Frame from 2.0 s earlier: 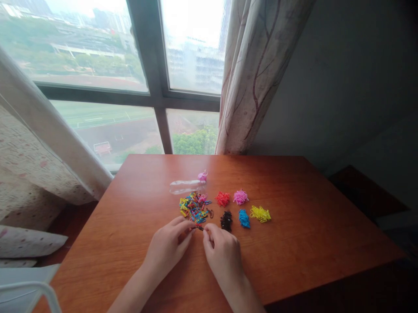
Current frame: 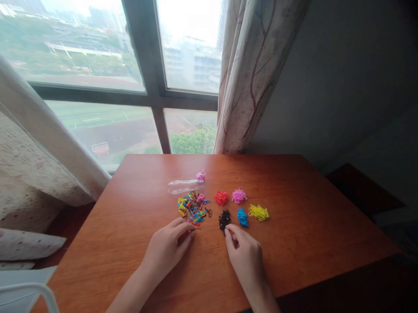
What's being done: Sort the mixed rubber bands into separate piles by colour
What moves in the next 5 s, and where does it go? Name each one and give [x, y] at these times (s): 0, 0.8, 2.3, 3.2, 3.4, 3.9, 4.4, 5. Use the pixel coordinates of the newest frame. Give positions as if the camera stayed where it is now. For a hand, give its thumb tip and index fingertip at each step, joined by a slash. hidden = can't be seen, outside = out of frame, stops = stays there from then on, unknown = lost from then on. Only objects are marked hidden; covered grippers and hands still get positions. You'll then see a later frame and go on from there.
red rubber band: [197, 227] [224, 208] hidden hidden hidden hidden hidden hidden
yellow rubber band: hidden hidden [202, 212] [257, 214] [266, 212] hidden hidden hidden
red rubber band: hidden hidden hidden [194, 224] [194, 224] [194, 224] [192, 220] [209, 198]
left hand: [189, 232]/[196, 233] [221, 217]/[221, 219] [186, 233]/[191, 234] [185, 234]/[192, 235] [187, 232]/[192, 234] [186, 231]/[191, 230] [189, 225]/[191, 226] [205, 200]/[207, 203]
right hand: [230, 231]/[225, 230] [224, 241]/[216, 243] [207, 215]/[205, 217] [257, 215]/[255, 218] [269, 214]/[268, 215] [256, 215]/[253, 216] [215, 240]/[209, 244] [209, 250]/[202, 254]

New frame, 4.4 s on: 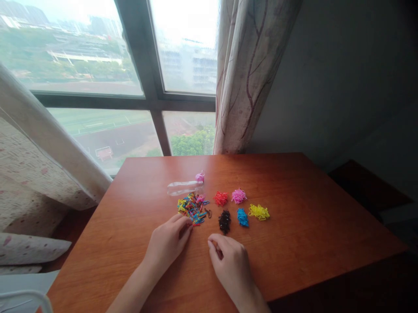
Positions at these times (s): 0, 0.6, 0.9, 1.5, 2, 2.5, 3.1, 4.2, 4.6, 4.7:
red rubber band: [192, 222] [208, 199] [213, 191] hidden hidden hidden hidden hidden hidden hidden
blue rubber band: hidden hidden hidden hidden [198, 222] [196, 219] [196, 218] [246, 219] stops
left hand: [189, 227]/[192, 228] [205, 201]/[207, 204] [210, 193]/[210, 196] [201, 201]/[201, 203] [186, 226]/[188, 226] [185, 228]/[188, 228] stops
right hand: [215, 241]/[209, 245] [210, 252]/[202, 256] [209, 252]/[202, 256] [209, 252]/[203, 257] [209, 240]/[206, 247] [200, 224]/[199, 225] [200, 222]/[198, 226] [251, 221]/[248, 224] stops

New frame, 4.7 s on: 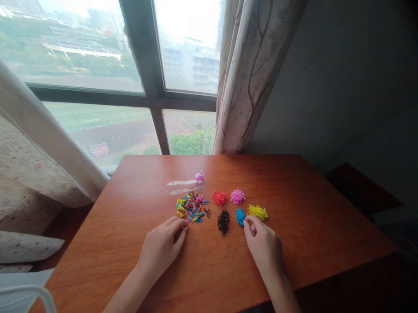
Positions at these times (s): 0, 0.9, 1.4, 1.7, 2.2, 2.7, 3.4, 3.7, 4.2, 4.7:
pile of mixed-colour rubber bands: [192, 207] [188, 205] [188, 208] [189, 215] stops
pink rubber band: hidden hidden hidden hidden [192, 237] [192, 237] [192, 237] [192, 237] [195, 238] [219, 218]
left hand: [185, 229]/[187, 230] [182, 211]/[181, 201] [182, 220]/[186, 209] [183, 228]/[189, 217] [177, 230]/[183, 221] [181, 241]/[181, 242] [184, 235]/[188, 236] stops
right hand: [248, 222]/[245, 222] [200, 209]/[199, 198] [197, 213]/[194, 207] [201, 215]/[194, 207] [205, 230]/[198, 225] [206, 240]/[198, 239] [204, 237]/[199, 236] [204, 236]/[198, 229] [199, 244]/[196, 247] [225, 219]/[223, 224]

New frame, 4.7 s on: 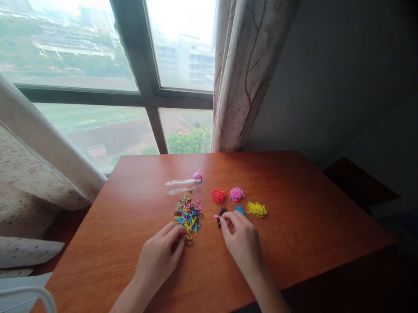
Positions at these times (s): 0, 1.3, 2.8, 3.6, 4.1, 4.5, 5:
yellow rubber band: [189, 236] [189, 236] [189, 236] [188, 234] [245, 217] [261, 212] [260, 210]
left hand: [182, 237]/[187, 236] [182, 242]/[187, 243] [193, 222]/[196, 221] [182, 241]/[186, 240] stops
right hand: [224, 218]/[222, 222] [211, 244]/[208, 251] [210, 248]/[207, 255] [194, 240]/[192, 244] [248, 222]/[246, 223] [264, 213]/[263, 214] [263, 211]/[262, 211]

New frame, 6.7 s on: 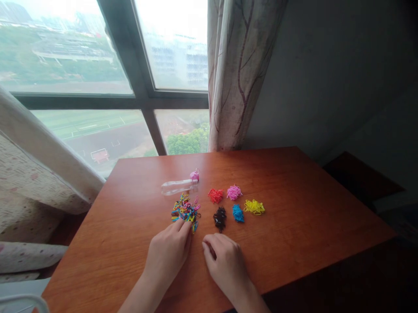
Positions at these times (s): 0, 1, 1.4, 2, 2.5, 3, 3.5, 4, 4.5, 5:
blue rubber band: [191, 226] [233, 215] [246, 216] [246, 227] [243, 228] [240, 224] [241, 223] hidden hidden hidden
left hand: [187, 230]/[190, 231] [228, 219]/[231, 222] [242, 222]/[241, 225] [216, 217]/[216, 222] [179, 235]/[182, 236] [177, 240]/[180, 242] [175, 238]/[178, 236] [178, 238]/[182, 239] [179, 242]/[185, 242] [181, 239]/[188, 230]
right hand: [208, 244]/[206, 252] [211, 248]/[205, 246] [211, 253]/[204, 250] [212, 244]/[207, 249] [249, 230]/[246, 232] [245, 225]/[244, 228] [227, 233]/[224, 239] [199, 242]/[196, 246] [196, 242]/[192, 244] [196, 240]/[193, 243]

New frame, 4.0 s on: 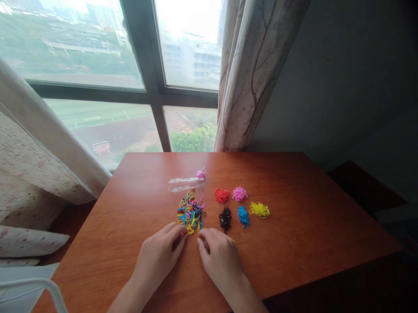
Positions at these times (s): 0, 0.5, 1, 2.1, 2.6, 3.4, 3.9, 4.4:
yellow rubber band: [191, 230] [193, 233] [195, 234] [268, 214] stops
left hand: [183, 235]/[187, 236] [184, 239]/[190, 239] [186, 236]/[193, 228] [185, 235]/[191, 231] [187, 234]/[192, 231] [187, 235]/[192, 234] [193, 228]/[190, 230] [184, 229]/[186, 229]
right hand: [204, 240]/[201, 244] [200, 240]/[197, 242] [201, 238]/[198, 240] [270, 217]/[270, 218] [269, 214]/[268, 215] [216, 237]/[212, 242] [213, 239]/[210, 247] [212, 240]/[210, 248]

